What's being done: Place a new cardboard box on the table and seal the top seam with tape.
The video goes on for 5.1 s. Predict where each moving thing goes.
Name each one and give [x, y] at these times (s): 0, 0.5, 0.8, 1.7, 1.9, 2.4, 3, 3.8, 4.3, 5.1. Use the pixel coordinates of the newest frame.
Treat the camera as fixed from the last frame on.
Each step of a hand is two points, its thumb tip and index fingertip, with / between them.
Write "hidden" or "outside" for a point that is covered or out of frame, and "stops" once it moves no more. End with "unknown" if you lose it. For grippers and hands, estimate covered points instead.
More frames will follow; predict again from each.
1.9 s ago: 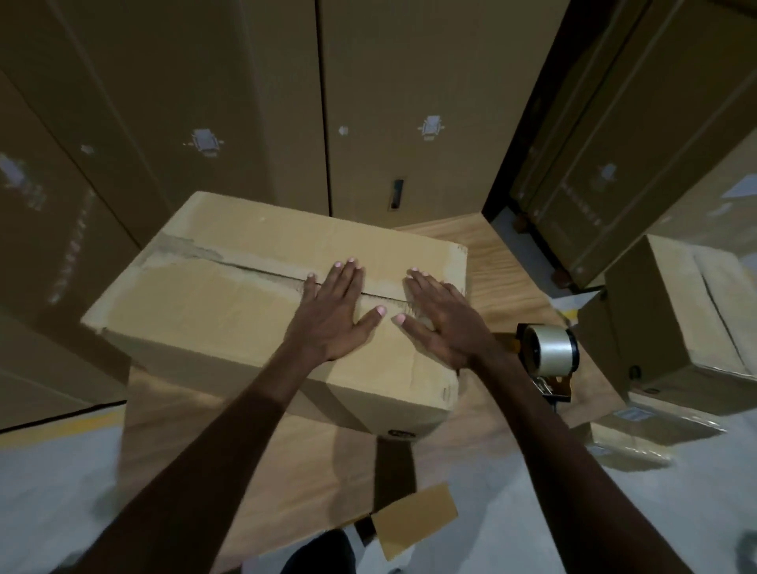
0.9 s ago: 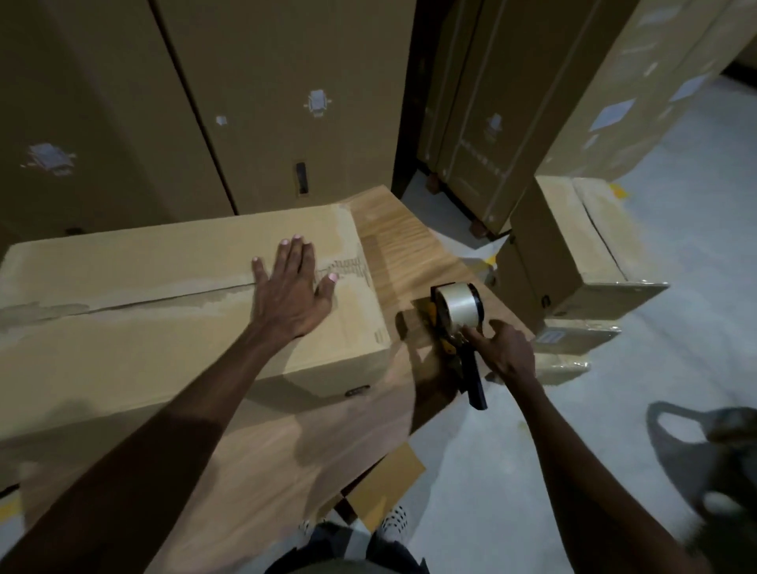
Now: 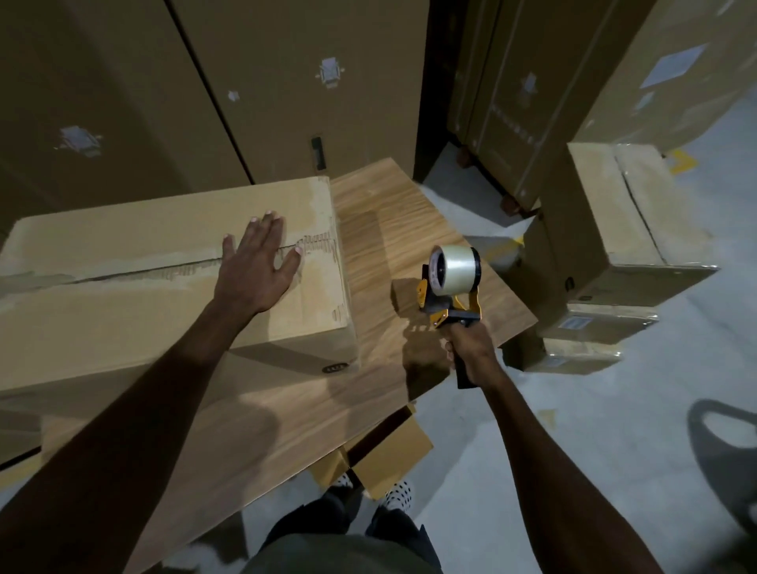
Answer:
orange and black tape gun: [454, 302] [452, 245] [427, 223] [428, 219] [435, 216] [433, 212] [417, 224] [375, 245] [371, 248] [361, 247]
left hand: [295, 248]/[276, 216] [329, 223]/[319, 187] [346, 210]/[345, 168] [345, 236]/[351, 216] [343, 200]/[349, 211] [353, 207]/[351, 189] [349, 195]/[328, 160] [321, 158]/[296, 125] [329, 167]/[305, 137] [320, 203]/[324, 180]
right hand: [441, 328]/[443, 334] [420, 279]/[420, 283] [384, 259]/[386, 264] [386, 260]/[387, 264] [391, 258]/[392, 263] [401, 262]/[401, 266] [391, 271]/[391, 279] [351, 286]/[347, 296] [347, 282]/[341, 285] [342, 279]/[339, 291]

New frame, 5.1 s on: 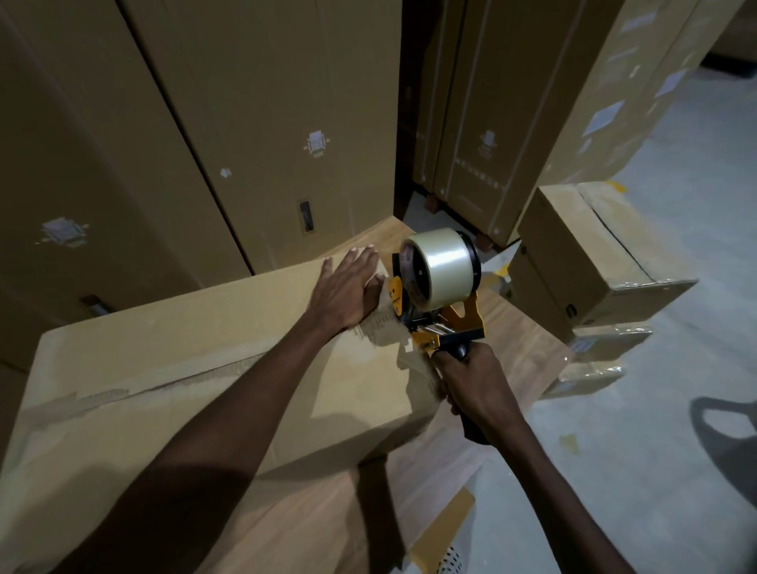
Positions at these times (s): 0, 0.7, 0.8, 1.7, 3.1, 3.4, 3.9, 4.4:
orange and black tape gun: [441, 314] [469, 365] [476, 375] [507, 476] [547, 394] [538, 305] [495, 327] [489, 346]
left hand: [380, 273]/[374, 250] [390, 302]/[381, 273] [391, 302]/[382, 274] [392, 306]/[377, 277] [396, 307]/[379, 277] [396, 306]/[379, 275] [394, 306]/[379, 275] [394, 307]/[377, 286]
right hand: [434, 349]/[432, 361] [464, 411]/[470, 433] [471, 425]/[481, 448] [498, 526]/[513, 559] [529, 436]/[544, 443] [516, 341]/[522, 346] [487, 361]/[491, 365] [479, 371]/[486, 379]

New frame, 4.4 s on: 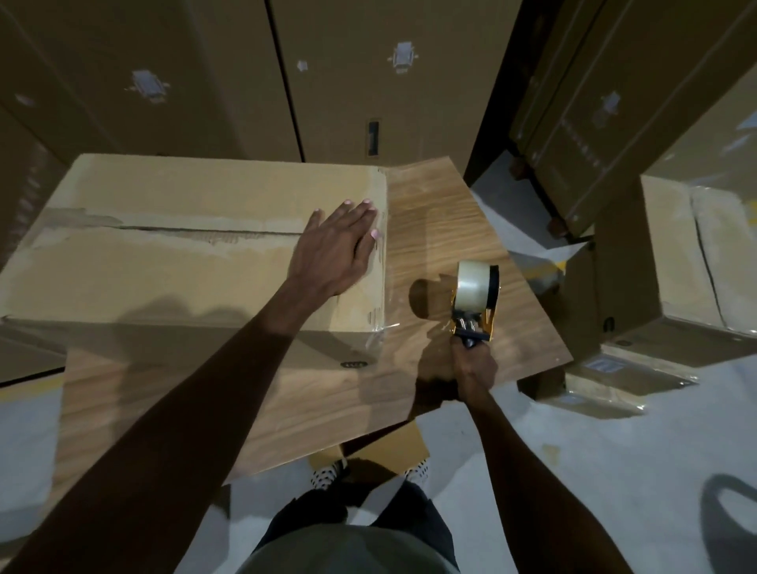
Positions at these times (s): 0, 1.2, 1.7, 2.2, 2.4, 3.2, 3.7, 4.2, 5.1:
long brown cardboard box: [211, 254] [168, 248] [164, 249] [172, 251] [172, 251] [176, 245] [193, 244] [219, 238] [231, 239]
left hand: [372, 230]/[368, 207] [201, 305]/[229, 275] [224, 351]/[206, 295] [229, 362]/[199, 294] [219, 365]/[198, 294] [259, 332]/[207, 276] [249, 324]/[187, 273] [248, 328]/[184, 266] [273, 320]/[212, 262]
right hand: [454, 333]/[460, 345] [257, 302]/[263, 268] [241, 329]/[231, 282] [251, 340]/[230, 286] [228, 350]/[226, 284] [253, 310]/[254, 247] [262, 294]/[269, 234] [285, 316]/[279, 248] [299, 316]/[303, 252]

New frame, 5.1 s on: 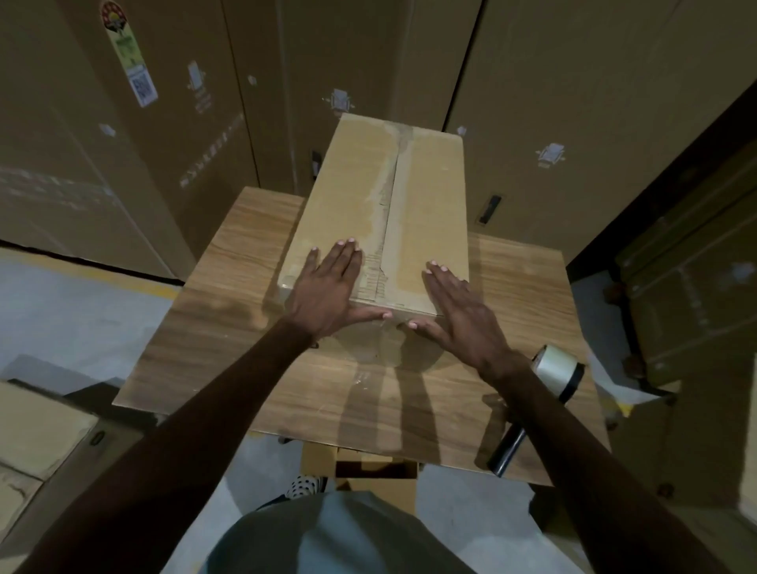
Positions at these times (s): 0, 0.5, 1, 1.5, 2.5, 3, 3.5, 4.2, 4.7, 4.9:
long brown cardboard box: [384, 237] [387, 236] [367, 229] [364, 229] [362, 231] [361, 233] [361, 235] [370, 236] [388, 255] [392, 261]
left hand: [387, 313]/[354, 247] [399, 309]/[364, 240] [345, 292]/[334, 230] [342, 289]/[333, 229] [346, 291]/[330, 230] [346, 303]/[323, 234] [360, 312]/[332, 250] [349, 314]/[337, 269] [351, 336]/[348, 295] [358, 342]/[352, 302]
right hand: [412, 319]/[427, 272] [407, 305]/[418, 270] [378, 313]/[377, 271] [376, 328]/[375, 269] [352, 315]/[374, 273] [383, 314]/[402, 274] [388, 311]/[404, 275] [392, 314]/[407, 275] [405, 337]/[423, 298] [406, 341]/[424, 302]

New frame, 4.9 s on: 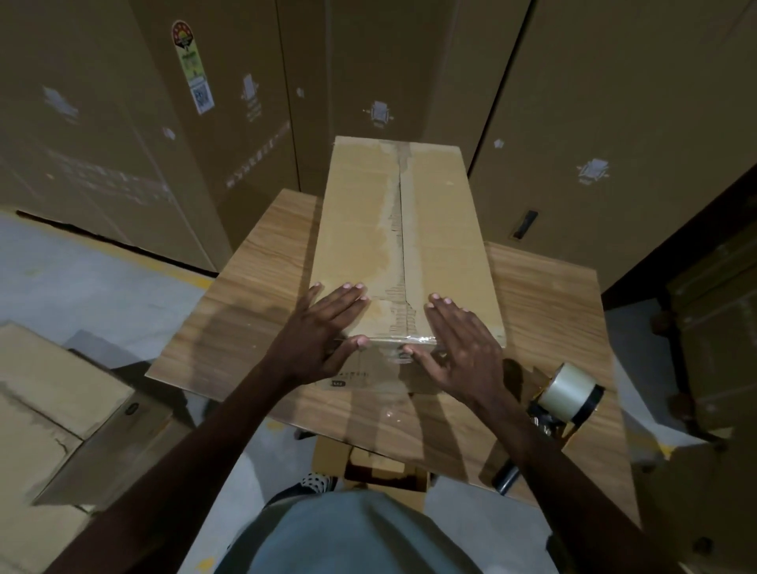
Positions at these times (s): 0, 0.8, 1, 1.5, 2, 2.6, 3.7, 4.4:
long brown cardboard box: [403, 260] [399, 265] [402, 263] [404, 256] [427, 257] [446, 257] [422, 257] [422, 257]
orange and black tape gun: [556, 417] [556, 417] [556, 417] [556, 417] [556, 417] [556, 417] [552, 420] [582, 397]
left hand: [364, 336]/[363, 298] [409, 258]/[407, 229] [415, 242]/[414, 228] [378, 199]/[382, 179] [360, 213]/[378, 192] [403, 243]/[390, 209] [427, 276]/[419, 243] [427, 275]/[418, 242]
right hand: [411, 341]/[433, 305] [451, 301]/[466, 265] [455, 270]/[478, 246] [405, 240]/[455, 226] [420, 231]/[467, 214] [453, 231]/[482, 210] [517, 428]/[550, 455] [539, 409]/[539, 408]

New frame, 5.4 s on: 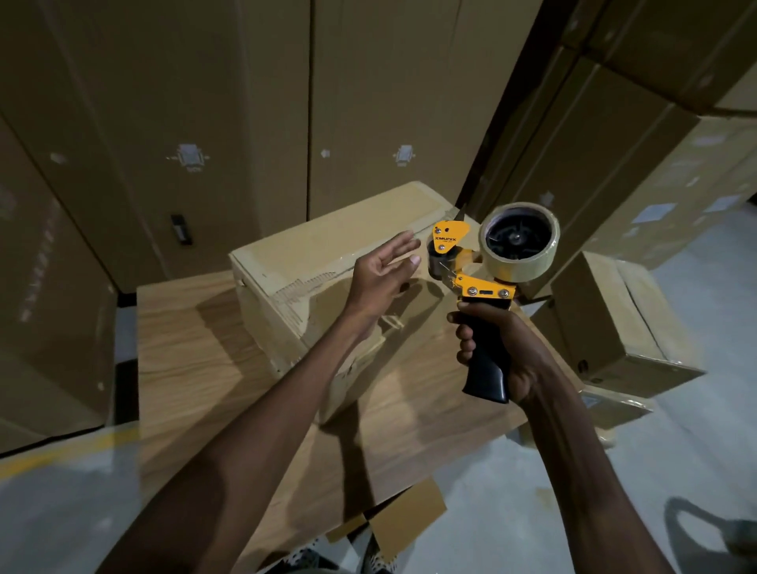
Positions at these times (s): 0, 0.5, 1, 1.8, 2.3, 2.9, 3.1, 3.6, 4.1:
orange and black tape gun: [493, 282] [484, 263] [502, 256] [550, 266] [573, 301] [366, 303] [305, 296] [273, 286] [266, 295]
left hand: [415, 259]/[408, 234] [409, 261]/[399, 235] [415, 275]/[416, 261] [382, 256]/[376, 241] [372, 260]/[357, 247] [269, 224]/[252, 218] [251, 228]/[234, 221] [233, 241]/[217, 232] [236, 242]/[228, 242]
right hand: [454, 308]/[448, 319] [449, 299]/[443, 308] [461, 298]/[456, 307] [493, 316]/[489, 323] [486, 340]/[483, 344] [378, 354]/[373, 349] [346, 353]/[342, 345] [322, 352]/[319, 352] [317, 357]/[312, 355]

